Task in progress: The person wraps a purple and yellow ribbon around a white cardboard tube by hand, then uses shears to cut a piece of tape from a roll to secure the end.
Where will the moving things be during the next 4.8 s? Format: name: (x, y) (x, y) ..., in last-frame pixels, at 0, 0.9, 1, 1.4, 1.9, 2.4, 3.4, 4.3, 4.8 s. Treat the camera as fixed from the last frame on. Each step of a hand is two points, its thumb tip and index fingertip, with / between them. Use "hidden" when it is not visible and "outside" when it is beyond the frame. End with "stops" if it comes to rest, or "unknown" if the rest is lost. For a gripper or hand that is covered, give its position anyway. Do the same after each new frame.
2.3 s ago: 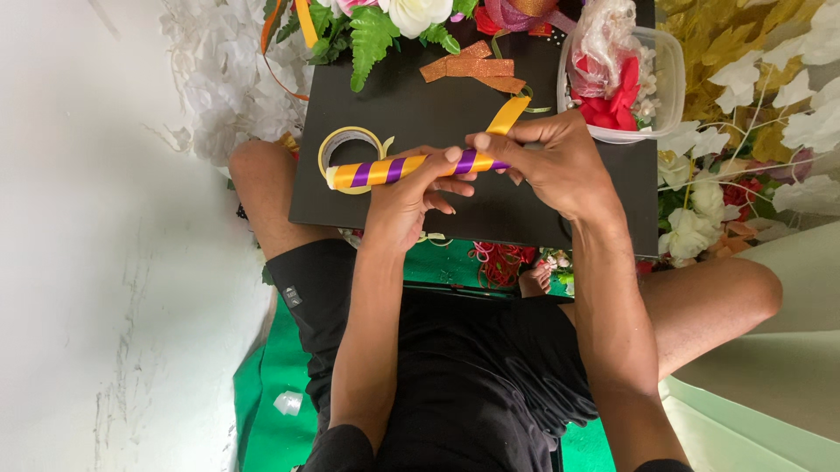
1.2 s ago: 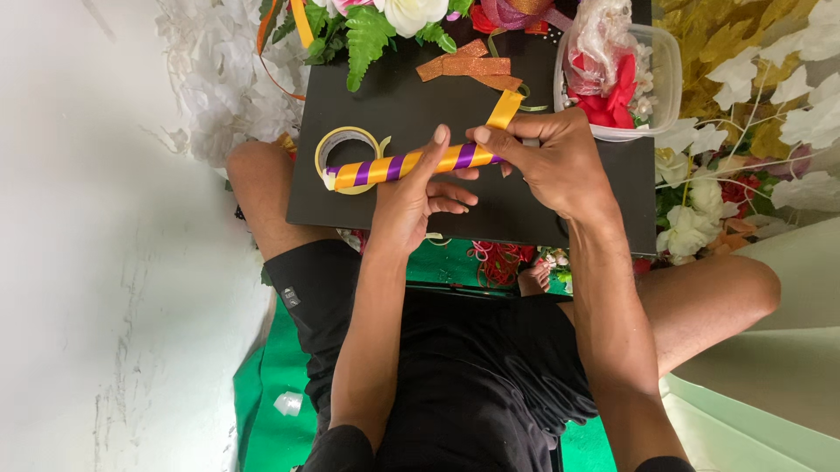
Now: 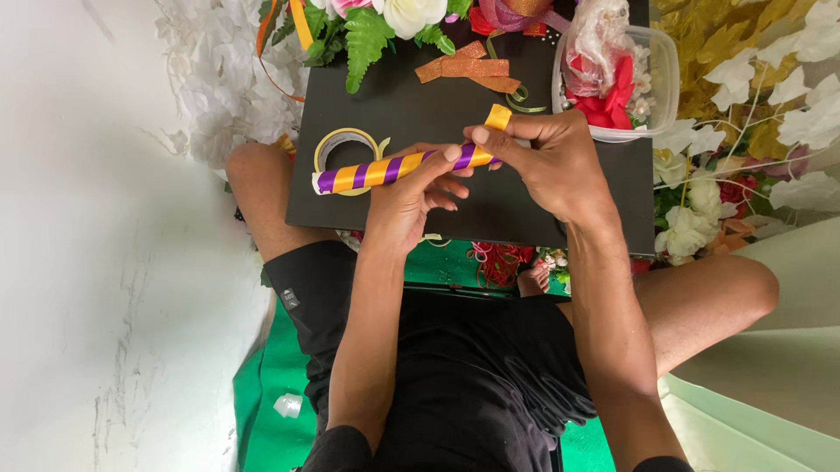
purple and yellow ribbon-wrapped tube: (413, 165) (405, 159) (404, 159) (406, 158) (384, 155) (382, 159) (398, 160) (405, 171) (406, 172)
left hand: (458, 150)/(460, 152) (443, 127)/(449, 163) (441, 127)/(450, 162) (434, 125)/(449, 164) (393, 124)/(408, 157) (407, 127)/(422, 159) (436, 138)/(437, 161) (452, 154)/(451, 167) (459, 153)/(459, 168)
right hand: (476, 136)/(477, 146) (472, 127)/(485, 161) (471, 130)/(485, 161) (466, 130)/(489, 169) (429, 192)/(432, 199) (462, 150)/(468, 163) (478, 126)/(482, 146) (481, 145)/(482, 154) (490, 143)/(493, 148)

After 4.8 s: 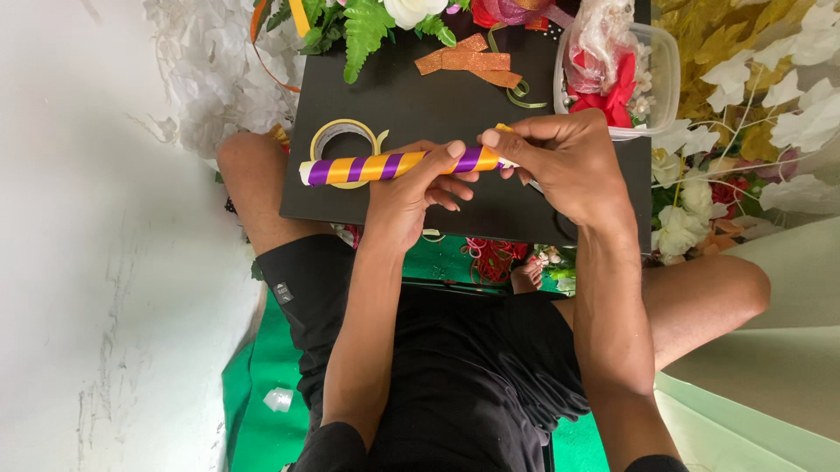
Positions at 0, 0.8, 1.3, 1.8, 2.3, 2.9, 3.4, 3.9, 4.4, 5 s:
purple and yellow ribbon-wrapped tube: (407, 165) (402, 168) (410, 152) (373, 236) (355, 289) (343, 294) (335, 279) (371, 230) stops
small piece of yellow tape: hidden hidden hidden hidden (424, 227) (427, 232) (431, 238) (443, 210) (448, 212) (450, 209)
left hand: (462, 147)/(461, 162) (458, 168)/(454, 143) (459, 163)/(472, 152) (434, 244)/(410, 202) (406, 294)/(407, 275) (392, 285)/(390, 264) (387, 267)/(383, 272) (428, 218)/(418, 233) (433, 218)/(429, 228) (437, 220)/(437, 222)
right hand: (493, 137)/(495, 143) (479, 136)/(479, 131) (490, 143)/(491, 122) (440, 226)/(430, 205) (414, 285)/(415, 264) (440, 235)/(439, 242) (443, 240)/(446, 240) (448, 219)/(456, 212) (453, 224)/(459, 214) (454, 222)/(462, 210)

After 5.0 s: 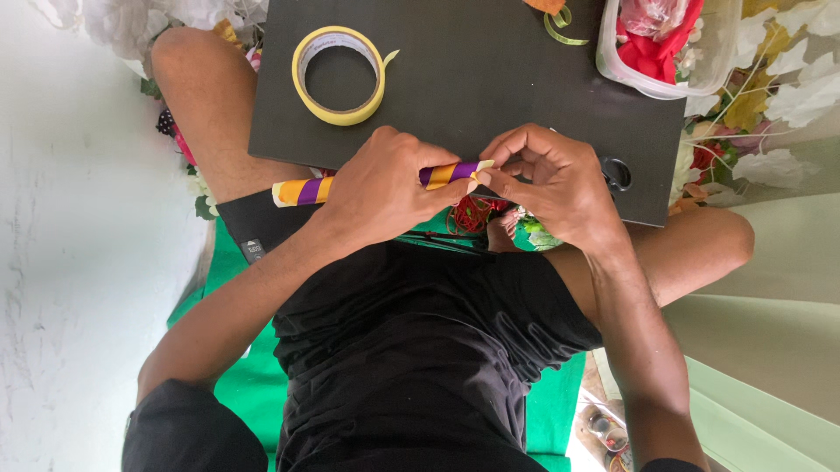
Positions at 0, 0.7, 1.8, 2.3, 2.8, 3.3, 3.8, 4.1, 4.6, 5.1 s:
purple and yellow ribbon-wrapped tube: (385, 182) (388, 180) (398, 180) (384, 201) (387, 196) (402, 205) (397, 175) (411, 180) stops
orange glitter ribbon strip: outside outside outside outside outside outside (515, 95) (495, 166) stops
left hand: (464, 180)/(460, 181) (464, 198)/(465, 177) (377, 95)/(429, 107) (392, 122)/(433, 168) (404, 124)/(433, 170) (434, 142)/(444, 165) (433, 141)/(451, 131) (463, 148)/(471, 125) (461, 144)/(478, 127) (476, 152)/(482, 130)
right hand: (480, 182)/(491, 168) (501, 156)/(477, 169) (497, 146)/(503, 131) outside outside outside (509, 84)/(510, 87) (487, 162)/(492, 152) (486, 158)/(495, 155) (486, 156)/(494, 150)

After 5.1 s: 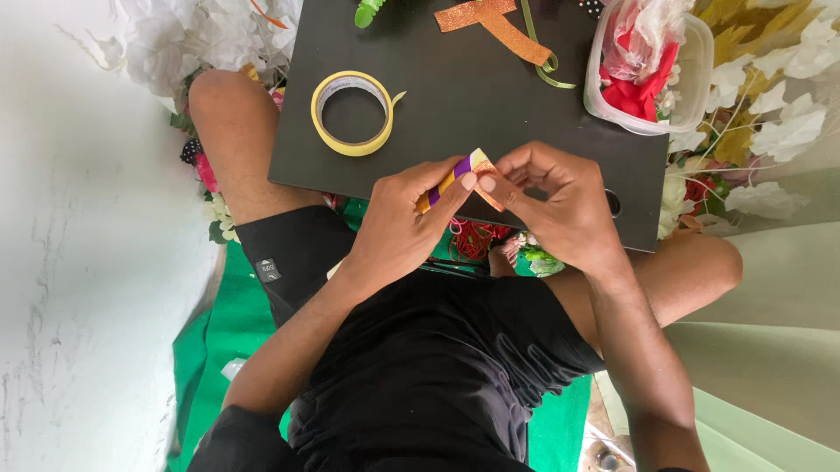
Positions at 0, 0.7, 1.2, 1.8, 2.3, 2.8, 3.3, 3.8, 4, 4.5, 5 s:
purple and yellow ribbon-wrapped tube: (417, 208) (405, 210) (361, 197) (357, 205) (350, 203) (342, 204) (381, 222) (382, 225) (381, 224) (384, 225) (390, 228)
orange glitter ribbon strip: (488, 190) (480, 193) (426, 164) (419, 171) (414, 167) (407, 170) (473, 218) (472, 219) (472, 217) (472, 219) (479, 225)
small piece of yellow tape: hidden hidden (422, 210) (421, 209) (422, 208) (446, 213) (479, 202) (477, 203) (476, 199) hidden hidden
left hand: (472, 180)/(477, 161) (472, 188)/(477, 169) (419, 166)/(425, 150) (416, 170)/(422, 159) (413, 169)/(419, 155) (413, 173)/(418, 166) (476, 214)/(456, 224) (479, 216)/(443, 238) (476, 212)/(438, 232) (472, 213)/(443, 228) (471, 221)/(463, 233)
right hand: (481, 183)/(489, 178) (477, 176)/(482, 169) (437, 232)/(438, 226) (424, 213)/(422, 217) (426, 211)/(426, 219) (446, 218)/(453, 219) (488, 210)/(494, 205) (478, 216)/(489, 207) (479, 210)/(491, 204) (482, 210)/(477, 203) (492, 222)/(475, 204)

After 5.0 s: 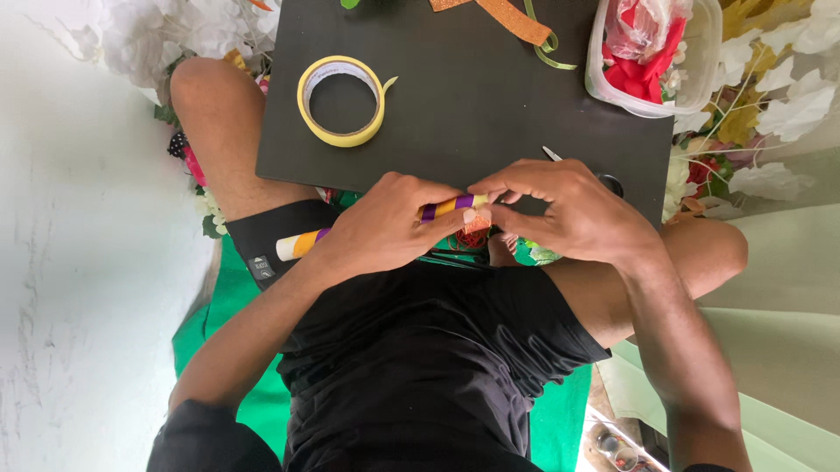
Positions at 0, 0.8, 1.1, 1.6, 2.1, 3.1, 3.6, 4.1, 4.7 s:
purple and yellow ribbon-wrapped tube: (385, 223) (469, 89) (467, 68) (462, 73) stops
yellow tape roll: (341, 101) (341, 101) (341, 101) (341, 101) (335, 107) (395, 244) (397, 247) (393, 253) (392, 268)
black-handled scissors: (597, 182) (597, 182) (597, 182) (598, 191) (601, 195) (411, 171) (397, 172) (409, 176) (402, 172)
orange glitter ribbon strip: (476, 219) (541, 131) (538, 116) (530, 119) stops
left hand: (468, 214)/(460, 227) (503, 117)/(492, 103) (498, 94)/(484, 83) (458, 98)/(470, 38) (374, 148)/(355, 58) (420, 252)/(413, 211) (420, 255)/(415, 216) (419, 259)/(415, 223) (415, 262)/(411, 241)
right hand: (490, 215)/(472, 196) (555, 120)/(558, 88) (577, 124)/(593, 96) (593, 205)/(610, 185) (608, 212)/(625, 192) (435, 191)/(445, 181) (420, 191)/(431, 178) (438, 191)/(444, 181) (426, 189)/(438, 181)

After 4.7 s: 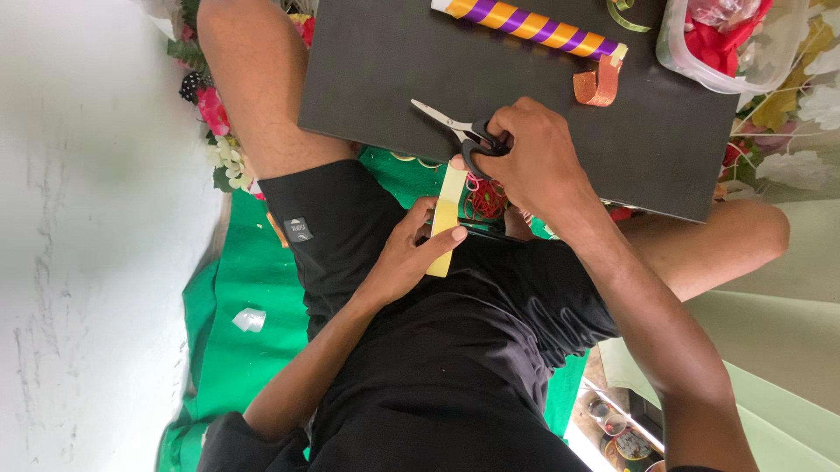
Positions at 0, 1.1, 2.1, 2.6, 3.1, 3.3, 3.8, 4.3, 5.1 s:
yellow tape roll: (442, 236) (441, 234) (447, 233) (448, 233) (452, 253) (471, 236) stops
black-handled scissors: (470, 134) (534, 202) (513, 190) (510, 185) (528, 190) (510, 140) (496, 142) (508, 143) (545, 197)
left hand: (462, 232)/(454, 208) (453, 182)/(470, 214) (457, 183)/(476, 193) (457, 185)/(475, 194) (465, 208)/(478, 220) (482, 192)/(498, 203) (486, 187)/(503, 194) (482, 182)/(500, 189) (483, 185)/(505, 209)
right hand: (477, 154)/(492, 146) (524, 227)/(595, 211) (486, 212)/(546, 221) (487, 212)/(545, 213) (525, 215)/(563, 213) (522, 168)/(540, 161) (510, 165)/(533, 161) (521, 161)/(543, 163) (529, 212)/(582, 236)

